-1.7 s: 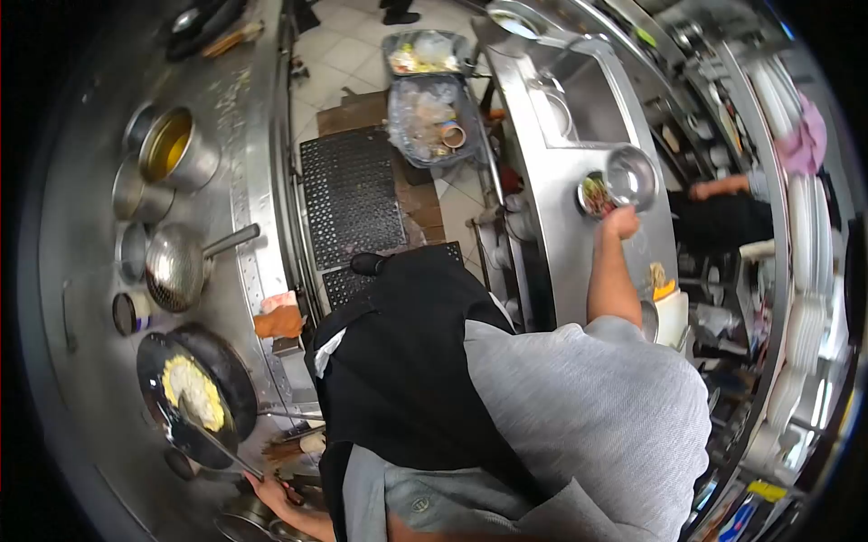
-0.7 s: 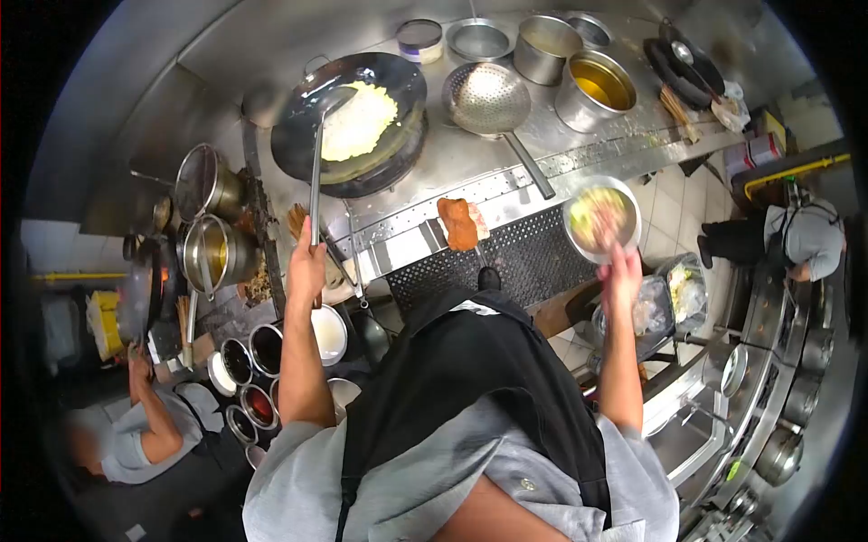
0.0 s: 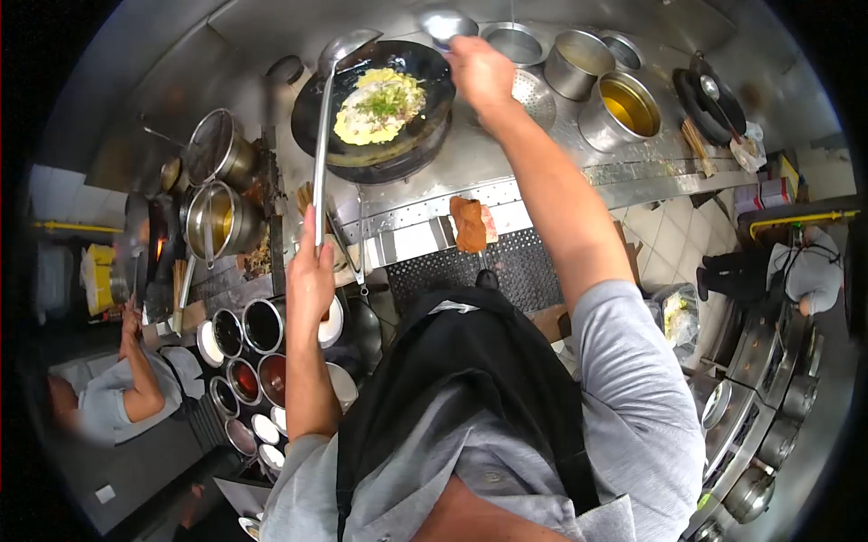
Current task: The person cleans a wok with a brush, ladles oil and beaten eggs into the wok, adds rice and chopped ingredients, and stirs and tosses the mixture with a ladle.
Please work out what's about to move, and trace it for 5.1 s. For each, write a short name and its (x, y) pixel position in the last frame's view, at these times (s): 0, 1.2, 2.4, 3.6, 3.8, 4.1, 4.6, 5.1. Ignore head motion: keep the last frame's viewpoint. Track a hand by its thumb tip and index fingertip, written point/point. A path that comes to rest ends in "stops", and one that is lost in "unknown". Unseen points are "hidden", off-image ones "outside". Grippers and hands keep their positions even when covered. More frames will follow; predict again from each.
black wok: (373, 104) (373, 104) (393, 134) (375, 91) (375, 91) (375, 91) (375, 91) (368, 92)
long steel ladle with wooden handle: (321, 142) (345, 171) (342, 181) (322, 49) (339, 63) (303, 72) (328, 45) (331, 42)
orange cloth: (469, 224) (469, 224) (469, 224) (468, 222) (468, 222) (462, 216) (449, 188) (405, 172)
egg and rice mixture: (380, 107) (376, 101) (368, 92) (373, 102) (377, 107) (378, 96) (379, 101) (377, 109)
left hand: (329, 243)/(307, 204) (337, 222)/(329, 196) (328, 254)/(322, 220) outside/(278, 4) (319, 19)/(321, 35) (275, 32)/(277, 49) outside/(302, 8) (306, 8)/(305, 23)
right hand: (451, 56)/(453, 53) (627, 310)/(621, 311) (425, 233)/(434, 232) (452, 196)/(459, 172) (474, 233)/(487, 216) (461, 222)/(474, 206) (452, 160)/(435, 175) (399, 150)/(396, 160)

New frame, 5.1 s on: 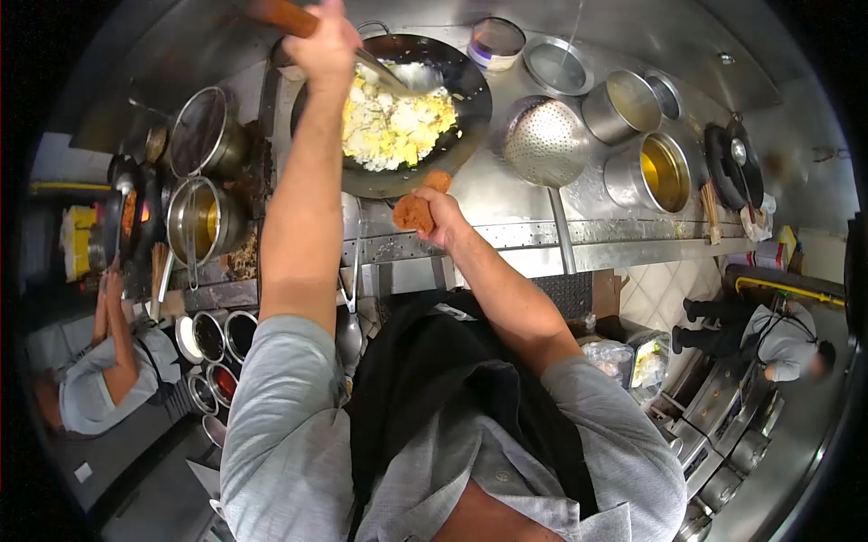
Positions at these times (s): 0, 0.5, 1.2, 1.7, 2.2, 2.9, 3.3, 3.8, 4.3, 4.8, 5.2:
black wok: (392, 117) (393, 117) (394, 119) (405, 157) (416, 151) (424, 161) (404, 118) stops
long steel ladle with wooden handle: (358, 56) (339, 70) (302, 81) (303, 109) (359, 124) (307, 97) (341, 83) (355, 72) (353, 49) (340, 74) (333, 72)
orange cloth: (416, 207) (419, 209) (424, 209) (448, 257) (434, 243) (462, 270) (425, 209) stops
egg and rice mixture: (395, 119) (391, 126) (403, 126) (420, 171) (415, 169) (429, 139) (406, 116) (406, 107) (402, 118) (395, 121) (392, 128)
left hand: outside/(326, 21) outside/(297, 14) (273, 5)/(271, 26) (246, 11)/(242, 38) (335, 42)/(331, 64) unknown
right hand: (415, 190)/(410, 198) (416, 194)/(411, 197) (421, 192)/(415, 197) (444, 232)/(436, 229) (431, 223)/(424, 223) (456, 247)/(445, 246) (423, 194)/(416, 198) stops

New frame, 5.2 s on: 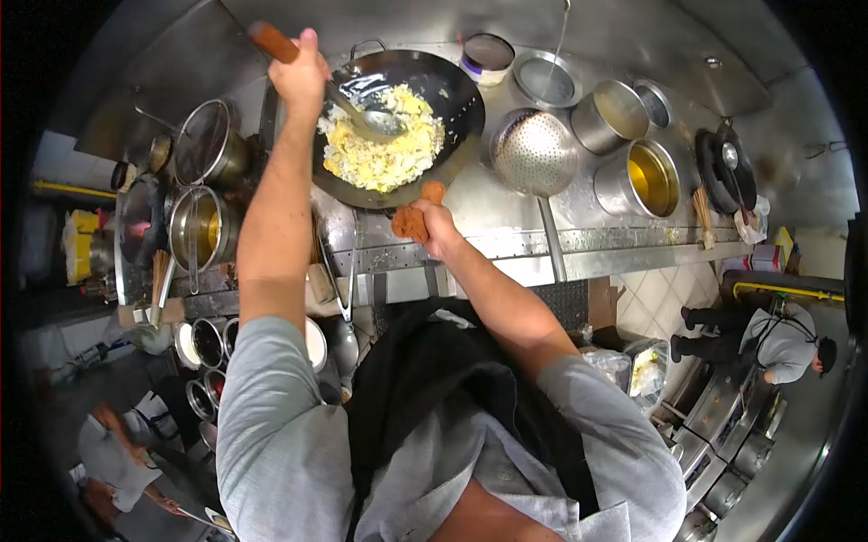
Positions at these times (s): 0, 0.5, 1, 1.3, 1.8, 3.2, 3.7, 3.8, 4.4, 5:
black wok: (392, 129) (392, 130) (392, 130) (392, 130) (400, 167) (392, 133) stops
long steel ladle with wooden handle: (328, 88) (333, 129) (344, 103) (353, 103) (310, 112) (331, 106) (346, 89) (338, 78) (343, 73) (359, 86)
orange cloth: (414, 218) (415, 218) (416, 218) (416, 219) (434, 273) (413, 217) stops
egg and rice mixture: (382, 140) (395, 141) (397, 132) (404, 127) (401, 159) (395, 141) (394, 126) (390, 128) (389, 130) (389, 140)
left hand: (312, 35)/(311, 54) (305, 61)/(308, 99) (341, 53)/(338, 76) (344, 47)/(343, 64) (265, 47)/(269, 66) (324, 34)/(319, 58) (344, 27)/(342, 48) (331, 7)/(327, 29) (331, 6)/(331, 30) (366, 37)/(361, 56)
right hand: (413, 205)/(405, 207) (415, 205)/(407, 208) (416, 204)/(408, 208) (416, 199)/(409, 203) (432, 263)/(422, 259) (414, 202)/(410, 203) (412, 204)/(405, 205) (413, 204)/(406, 205) (413, 199)/(407, 201) (413, 206)/(407, 208)

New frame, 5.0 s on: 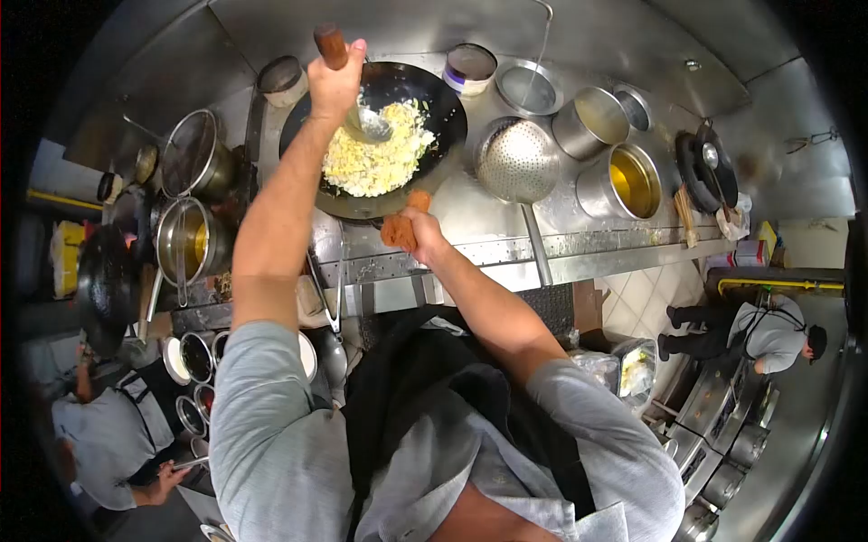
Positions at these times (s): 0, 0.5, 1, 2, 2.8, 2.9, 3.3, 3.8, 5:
black wok: (376, 140) (376, 138) (377, 139) (377, 172) (390, 179) (393, 182) (385, 156) (379, 138) (370, 138)
long steel ladle with wooden handle: (349, 96) (333, 105) (331, 101) (295, 129) (331, 148) (320, 130) (353, 117) (320, 86) (311, 97)
orange cloth: (401, 228) (402, 227) (404, 227) (409, 255) (408, 248) (416, 267) (406, 230) stops
egg and rice mixture: (377, 149) (379, 140) (377, 137) (376, 191) (386, 182) (383, 169) (387, 167) (380, 127) (365, 143)
left hand: (356, 47)/(351, 66) (323, 37)/(316, 69) (322, 45)/(319, 65) (272, 45)/(270, 71) (312, 75)/(315, 109) (300, 64)/(305, 91) (353, 42)/(345, 73) (320, 17)/(316, 41) (294, 46)/(292, 63)
right hand: (400, 215)/(395, 217) (400, 213)/(394, 217) (402, 212)/(395, 217) (408, 232)/(398, 235) (412, 243)/(404, 245) (413, 251)/(404, 252) (406, 213)/(401, 217) stops

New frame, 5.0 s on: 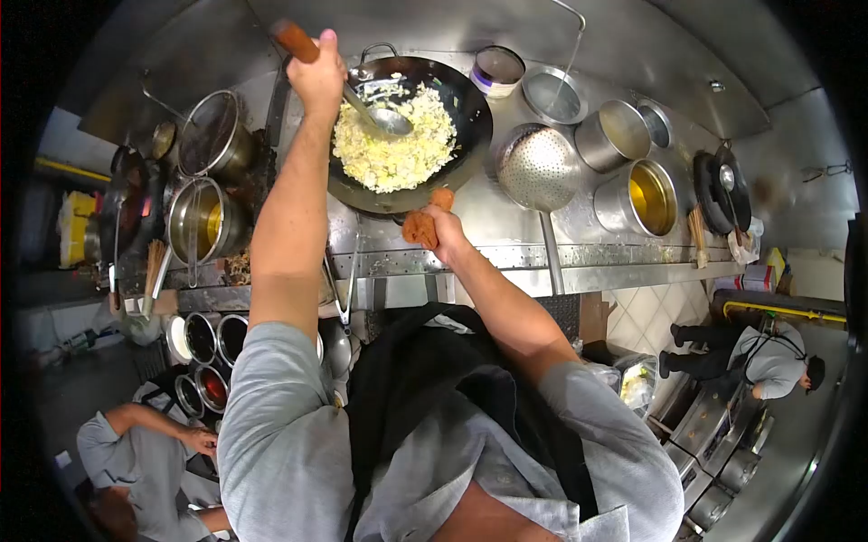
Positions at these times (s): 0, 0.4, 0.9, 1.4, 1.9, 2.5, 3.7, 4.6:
black wok: (400, 134) (401, 136) (401, 136) (401, 136) (398, 177) (400, 172) (422, 219) (429, 235)
long steel ladle with wooden handle: (343, 87) (312, 83) (393, 116) (361, 161) (343, 223) (332, 263) (387, 295) (363, 256)
orange cloth: (423, 225) (445, 238) (480, 286) (421, 231) (433, 260) (423, 247) (463, 312) (484, 301)
sauce bottle with red cap: hidden hidden hidden hidden hidden hidden (310, 509) (299, 482)
egg and rice mixture: (395, 138) (404, 141) (404, 135) (398, 130) (395, 169) (405, 184) (422, 220) (426, 225)
left hand: (329, 33)/(326, 50) (317, 22)/(309, 54) (394, 79)/(392, 104) (364, 179)/(355, 166) (308, 306)/(310, 268) (305, 373)/(307, 329) (392, 401)/(380, 366) (298, 455)/(292, 473)
right hand: (424, 206)/(417, 210) (449, 216)/(440, 228) (497, 264)/(479, 277) (428, 204)/(413, 219) (435, 239)/(424, 240) (423, 233)/(414, 234) (463, 299)/(447, 299) (481, 289)/(469, 290)

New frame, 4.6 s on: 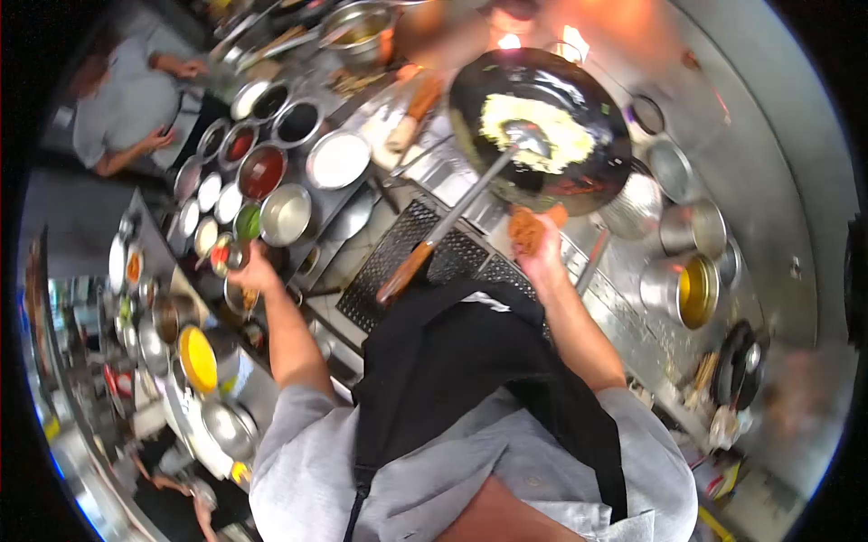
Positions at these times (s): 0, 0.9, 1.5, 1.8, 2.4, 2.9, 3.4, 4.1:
black wok: (540, 131) (558, 125) (533, 94) (525, 88) (532, 81) (555, 78) (548, 86) (556, 89)
long steel ladle with wooden handle: (464, 203) (464, 203) (464, 203) (464, 203) (464, 203) (473, 82) (468, 72) (473, 100)
orange cloth: (530, 228) (518, 222) (529, 173) (525, 155) (517, 148) (520, 148) (520, 165) (511, 171)
sauce bottle with red cap: (231, 256) (469, 102) (265, 183) (236, 235) (232, 249) hidden hidden hidden
egg and rice mixture: (537, 133) (550, 129) (521, 101) (515, 93) (530, 84) (551, 78) (544, 80) (552, 84)
left hand: (253, 240)/(230, 256) (443, 120)/(451, 96) (313, 197)/(276, 185) (270, 238)/(240, 247) (298, 232)/(295, 230) (423, 109)/(440, 88) (378, 73)/(416, 57) (406, 127)/(429, 105)
right hand: (536, 214)/(525, 211) (530, 210)/(522, 205) (539, 159)/(530, 155) (536, 143)/(523, 140) (538, 128)/(522, 134) (527, 139)/(519, 135) (536, 150)/(528, 144) (521, 160)/(513, 157)

